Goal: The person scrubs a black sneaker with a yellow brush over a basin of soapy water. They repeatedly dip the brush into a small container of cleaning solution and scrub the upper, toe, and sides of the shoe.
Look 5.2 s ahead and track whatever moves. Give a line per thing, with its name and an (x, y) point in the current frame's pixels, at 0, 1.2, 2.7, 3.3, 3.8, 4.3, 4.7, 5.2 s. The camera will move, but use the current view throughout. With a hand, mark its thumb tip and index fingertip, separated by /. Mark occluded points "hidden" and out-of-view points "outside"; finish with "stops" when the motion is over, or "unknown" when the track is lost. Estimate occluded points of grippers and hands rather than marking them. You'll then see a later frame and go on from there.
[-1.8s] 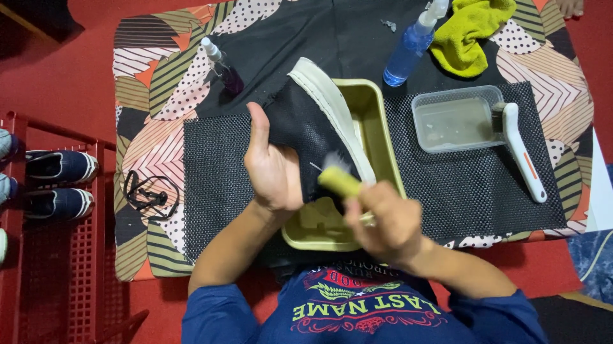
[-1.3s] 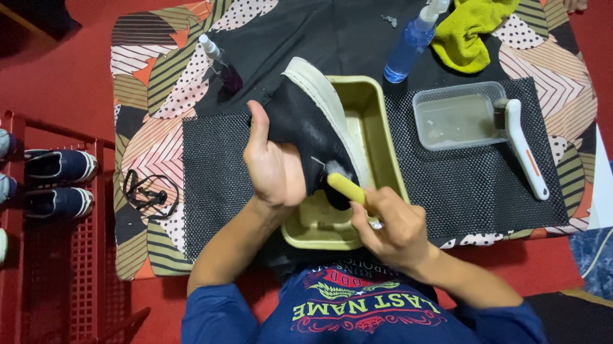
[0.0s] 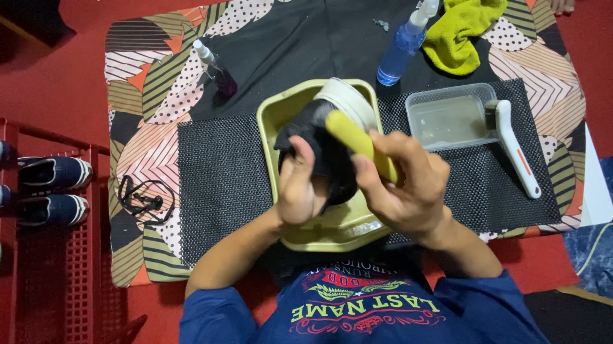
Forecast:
black sneaker with white sole: (326, 139) (333, 146) (341, 173) (347, 177) (345, 171) (341, 167) (340, 160) (348, 158)
yellow scrubbing brush: (360, 143) (390, 144) (390, 153) (409, 157) (422, 152) (414, 140) (389, 170) (407, 174)
left hand: (299, 140)/(330, 113) (313, 170)/(326, 148) (314, 163)/(349, 151) (321, 176)/(370, 180) (332, 174)/(367, 156) (327, 161)/(367, 150) (344, 174)/(369, 173) (357, 172)/(378, 166)
right hand: (362, 156)/(371, 141) (394, 159)/(412, 157) (406, 169)/(416, 151) (421, 176)/(431, 156) (440, 170)/(455, 155) (417, 166)/(446, 160) (404, 176)/(426, 175) (414, 193)/(429, 177)

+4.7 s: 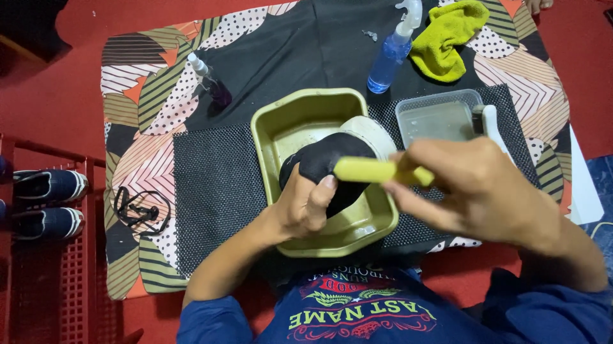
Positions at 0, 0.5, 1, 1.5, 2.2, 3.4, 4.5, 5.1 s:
black sneaker with white sole: (333, 162) (341, 160) (340, 162) (327, 155) (349, 126) (295, 112) (299, 145) (285, 152)
yellow scrubbing brush: (380, 172) (398, 175) (404, 191) (454, 207) (406, 123) (373, 209) (419, 134) (410, 148)
left hand: (337, 174)/(361, 175) (349, 173)/(370, 168) (347, 177)/(366, 157) (358, 218)/(348, 217) (348, 239)/(329, 217) (311, 130)/(319, 125) (339, 154)/(340, 129) (352, 171)/(335, 139)
right hand: (395, 177)/(416, 175) (405, 193)/(418, 177) (403, 205)/(423, 199) (444, 217)/(453, 201) (387, 168)/(385, 131) (382, 222)/(403, 219) (383, 136)/(396, 140) (417, 156)/(430, 152)

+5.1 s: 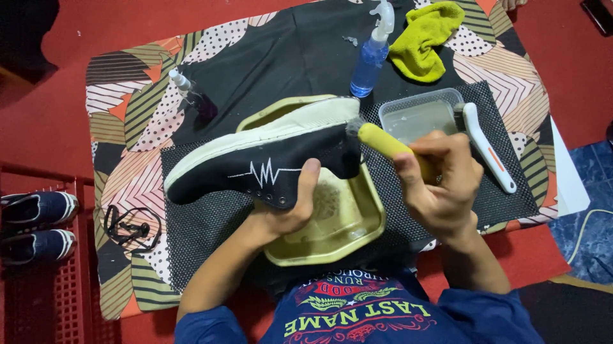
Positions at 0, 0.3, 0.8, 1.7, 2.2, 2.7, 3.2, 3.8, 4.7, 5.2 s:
black sneaker with white sole: (270, 158) (267, 161) (269, 164) (274, 142) (276, 144) (277, 145) (279, 146) (284, 147) (284, 144) (285, 136)
yellow scrubbing brush: (391, 147) (379, 160) (377, 167) (453, 124) (429, 138) (426, 139) (425, 139) (465, 121) (432, 135) (468, 129)
left hand: (337, 173)/(319, 142) (328, 181)/(325, 158) (307, 181)/(311, 172) (303, 154)/(304, 144) (311, 160)/(312, 153) (314, 162)/(312, 154) (316, 167)/(318, 156) (324, 176)/(326, 147) (323, 175)/(326, 152) (331, 177)/(328, 155)
right hand: (398, 155)/(410, 150) (383, 156)/(403, 158) (385, 157)/(408, 166) (452, 126)/(470, 129) (427, 141)/(445, 145) (425, 141)/(443, 145) (424, 142)/(442, 145) (461, 126)/(477, 128) (431, 139)/(449, 140) (473, 140)/(480, 139)

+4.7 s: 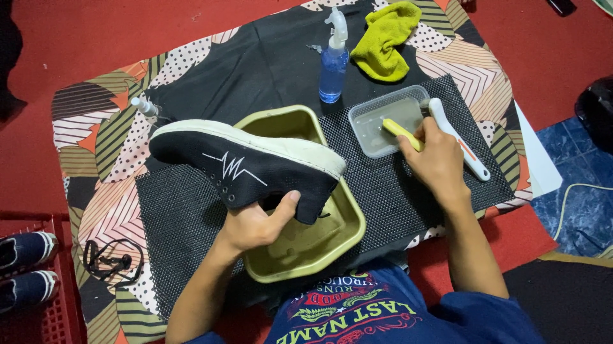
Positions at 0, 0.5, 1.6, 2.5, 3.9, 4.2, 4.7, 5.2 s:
black sneaker with white sole: (251, 164) (250, 157) (255, 151) (291, 162) (281, 151) (280, 153) (285, 168) (272, 188)
yellow scrubbing brush: (402, 135) (433, 127) (332, 182) (329, 191) (292, 205) (293, 201) (297, 221) (328, 183)
left hand: (293, 190)/(294, 167) (300, 192)/(296, 170) (311, 191)/(305, 190) (278, 199)/(298, 183) (222, 191)/(258, 177) (211, 210)/(263, 191) (215, 270)/(274, 205) (179, 268)/(228, 203)
right hand: (402, 139)/(419, 138) (438, 137)/(446, 135) (342, 198)/(347, 178) (336, 202)/(350, 199) (298, 191)/(322, 180) (307, 175)/(337, 167) (317, 191)/(349, 186) (336, 154)/(367, 160)

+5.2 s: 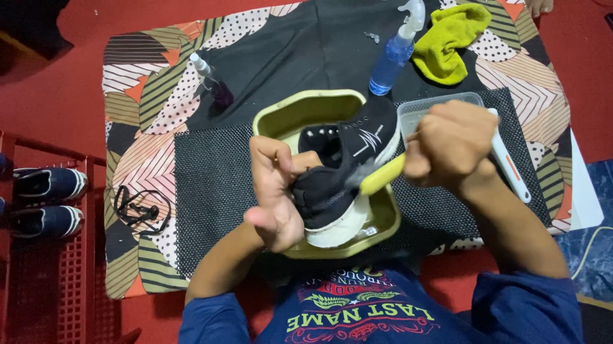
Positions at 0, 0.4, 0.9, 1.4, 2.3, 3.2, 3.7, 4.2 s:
black sneaker with white sole: (343, 164) (340, 160) (334, 153) (336, 153) (333, 152) (338, 158) (343, 168) (351, 166)
yellow scrubbing brush: (385, 173) (378, 172) (379, 162) (384, 168) (365, 181) (347, 215) (389, 149) (418, 127)
left hand: (244, 225)/(290, 172) (251, 231)/(286, 180) (265, 215)/(286, 173) (273, 191)/(281, 172) (283, 203)/(278, 159) (281, 203)/(283, 160) (269, 229)/(279, 177) (290, 250)/(273, 194)
right hand: (404, 144)/(430, 157) (398, 153)/(421, 152) (404, 130)/(427, 146) (410, 135)/(427, 150) (389, 165)/(395, 154) (386, 187)/(382, 170) (405, 152)/(413, 143) (414, 151)/(437, 142)

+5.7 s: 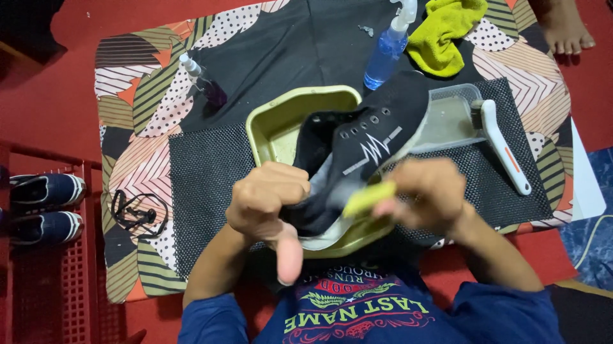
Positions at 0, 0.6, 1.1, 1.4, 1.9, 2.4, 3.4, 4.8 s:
black sneaker with white sole: (356, 155) (328, 143) (328, 153) (335, 166) (339, 163) (338, 164) (364, 160) (393, 151)
yellow scrubbing brush: (372, 196) (403, 135) (387, 173) (370, 181) (359, 198) (387, 167) (382, 180) (556, 193)
left hand: (303, 265)/(265, 216) (268, 250)/(248, 205) (258, 233)/(252, 186) (256, 230)/(262, 184) (252, 218)/(287, 180) (265, 246)/(273, 194) (345, 299)/(281, 243) (326, 192)/(286, 176)
right hand: (371, 206)/(388, 183) (396, 159)/(412, 144) (385, 178)/(401, 159) (370, 190)/(382, 163) (364, 210)/(379, 190) (388, 183)/(403, 154) (380, 194)/(355, 151) (542, 212)/(553, 186)

